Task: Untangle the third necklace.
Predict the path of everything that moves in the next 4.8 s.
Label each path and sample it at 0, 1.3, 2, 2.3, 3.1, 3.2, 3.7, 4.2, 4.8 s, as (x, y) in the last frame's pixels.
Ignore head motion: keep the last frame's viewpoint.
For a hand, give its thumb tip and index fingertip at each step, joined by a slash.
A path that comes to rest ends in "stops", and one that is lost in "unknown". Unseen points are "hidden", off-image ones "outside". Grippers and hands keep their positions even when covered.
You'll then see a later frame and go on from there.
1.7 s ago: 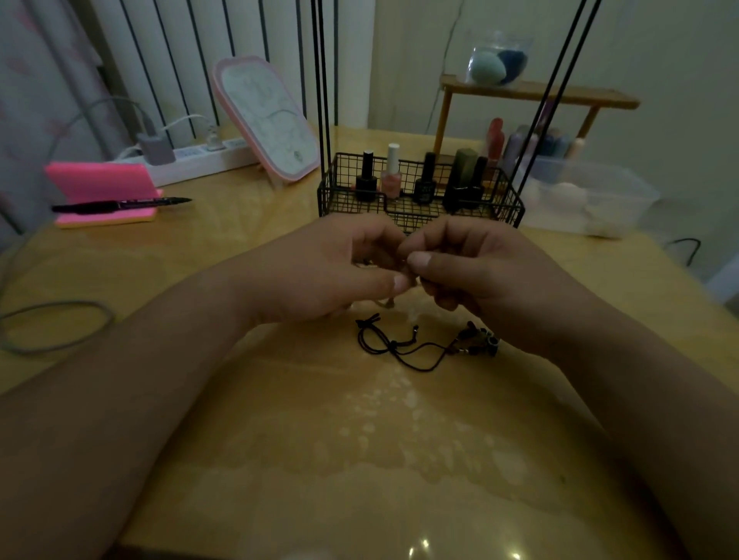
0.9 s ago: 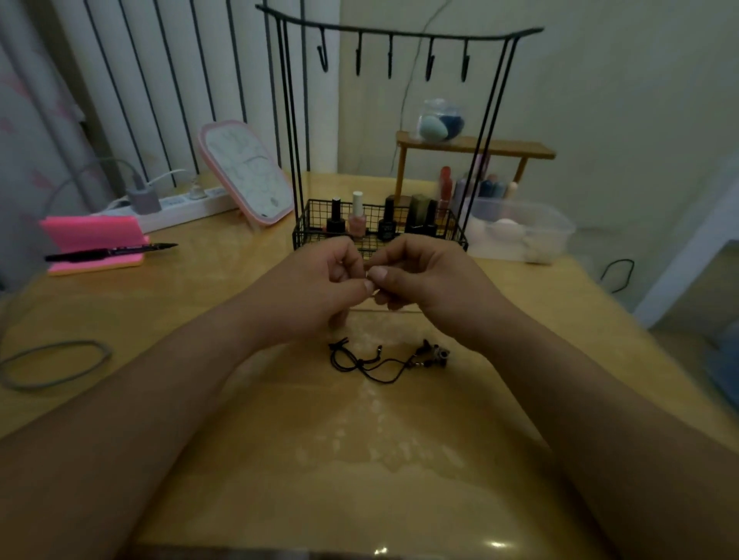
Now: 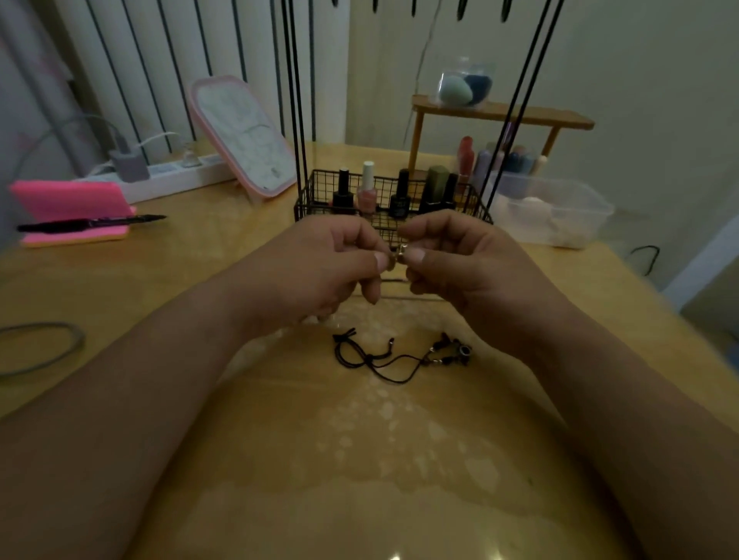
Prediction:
thin gold chain necklace with white pendant: (397, 254) (408, 268) (391, 268) (400, 281) (393, 276) (391, 267) (398, 275) (390, 267) (390, 271)
left hand: (380, 262)/(383, 266) (387, 279)/(387, 284) (386, 259)/(389, 258) (391, 275)/(385, 287) (385, 270)/(382, 278) (378, 263)/(376, 274) (383, 280)/(383, 282) (383, 261)/(382, 276) (386, 275)/(383, 278)
right hand: (409, 263)/(402, 237) (434, 258)/(418, 236) (397, 278)/(398, 291) (418, 263)/(409, 283) (400, 277)/(404, 287) (405, 274)/(405, 283) (403, 272)/(411, 287) (398, 270)/(397, 267) (395, 275)/(393, 274)

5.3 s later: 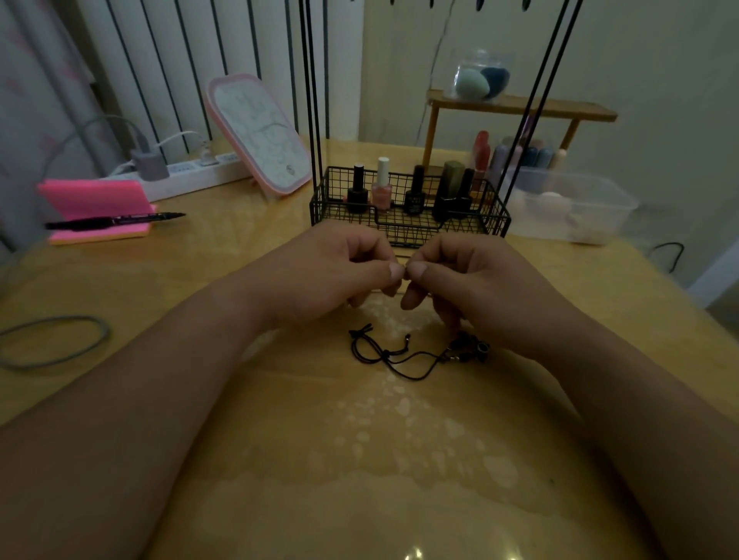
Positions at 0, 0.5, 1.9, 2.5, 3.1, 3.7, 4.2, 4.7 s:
left hand: (397, 269)/(392, 283) (388, 270)/(388, 285) (393, 260)/(390, 276) (392, 259)/(391, 275) (397, 271)/(394, 280) (398, 266)/(400, 272) (402, 265)/(403, 265) (402, 265)/(400, 271)

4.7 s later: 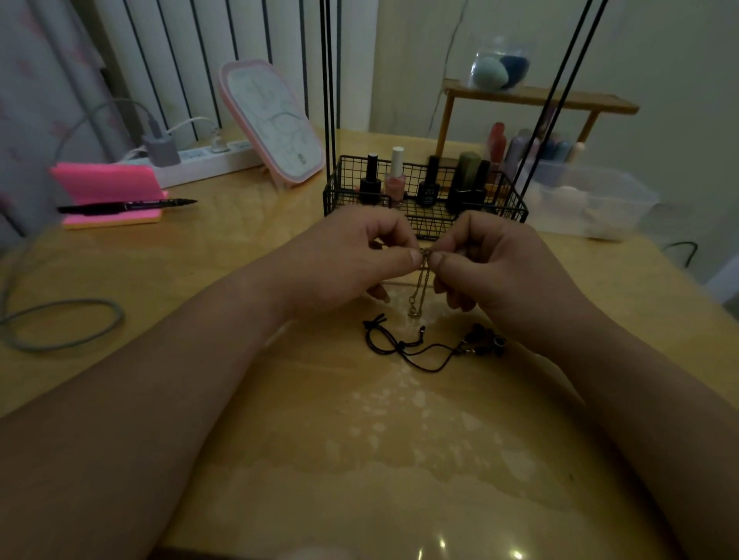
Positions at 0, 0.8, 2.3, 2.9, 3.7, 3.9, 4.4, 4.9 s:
thin gold chain necklace with white pendant: (425, 259) (419, 266) (420, 266) (424, 262) (416, 281) (415, 274) (420, 272) (418, 268)
left hand: (418, 256)/(417, 262) (417, 258)/(414, 269) (413, 259)/(410, 265) (411, 255)/(414, 268) (405, 271)/(404, 289) (404, 263)/(402, 277) (411, 272)/(409, 281) (408, 270)/(410, 268)
right hand: (432, 259)/(438, 261) (424, 262)/(425, 270) (427, 264)/(431, 266) (435, 262)/(436, 262) (424, 278)/(426, 277) (424, 271)/(431, 272) (427, 266)/(427, 266) (441, 257)/(436, 261)

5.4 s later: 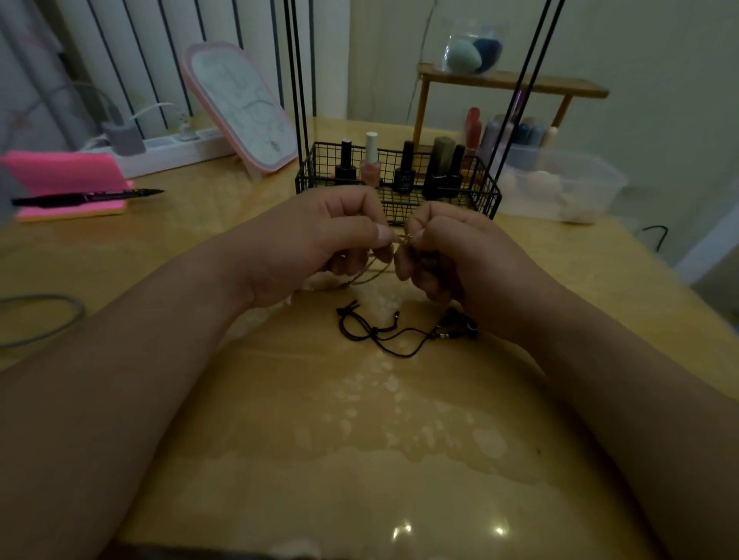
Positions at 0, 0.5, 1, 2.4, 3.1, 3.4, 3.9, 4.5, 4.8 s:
thin gold chain necklace with white pendant: (397, 240) (396, 243) (397, 241) (390, 250) (381, 241) (398, 246) (379, 251) (374, 242) (379, 245)
left hand: (389, 243)/(378, 244) (377, 258)/(390, 248) (377, 246)/(378, 240) (371, 255)/(386, 245) (372, 216)/(373, 227) (385, 237)/(380, 246) (378, 199)/(373, 221) (370, 223)/(399, 202) (363, 231)/(389, 212)
right hand: (412, 239)/(411, 246) (408, 241)/(404, 242) (408, 242)/(408, 246) (406, 243)/(400, 240) (412, 251)/(406, 247) (429, 226)/(424, 223) (416, 249)/(404, 236) (397, 254)/(370, 234) (398, 249)/(392, 253)

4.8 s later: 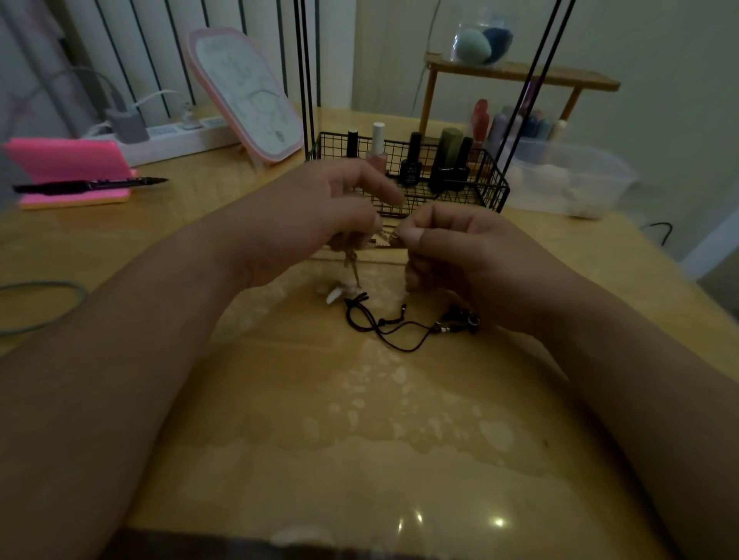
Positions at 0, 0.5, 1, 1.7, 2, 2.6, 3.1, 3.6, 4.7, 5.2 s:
thin gold chain necklace with white pendant: (388, 238) (407, 224) (396, 226) (387, 211) (395, 206) (412, 209) (422, 208) (421, 225) (411, 251) (410, 239)
left hand: (372, 224)/(398, 205) (375, 230)/(380, 249) (365, 190)/(362, 207) (374, 178)/(370, 202) (377, 179)/(363, 195) (372, 227)/(387, 213) (344, 221)/(386, 229) (360, 226)/(384, 238) (403, 277)/(404, 258) (390, 245)/(395, 247)
right hand: (407, 243)/(401, 247) (445, 209)/(425, 203) (424, 247)/(406, 258) (413, 227)/(387, 233) (423, 222)/(404, 226) (446, 182)/(428, 187) (472, 167)/(453, 188) (462, 169)/(451, 184) (424, 205)/(420, 214) (432, 205)/(426, 211)

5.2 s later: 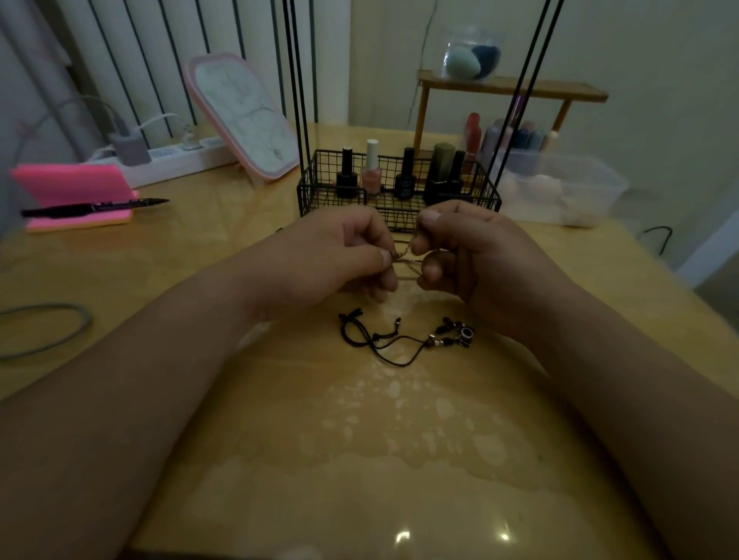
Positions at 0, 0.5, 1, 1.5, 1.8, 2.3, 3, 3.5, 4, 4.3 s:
left hand: (383, 261)/(387, 263) (383, 251)/(385, 255) (395, 250)/(389, 246) (387, 244)/(384, 237) (395, 247)/(389, 256) (389, 260)/(382, 265) (390, 250)/(388, 259) (386, 246)/(378, 260) (390, 250)/(385, 256) (396, 246)/(390, 260)
right hand: (423, 221)/(417, 226) (401, 256)/(398, 254) (407, 243)/(395, 259) (406, 242)/(405, 249) (404, 245)/(405, 250) (397, 258)/(400, 262) (403, 251)/(407, 256) (399, 249)/(402, 252) (400, 247)/(398, 250) (401, 246)/(403, 248)

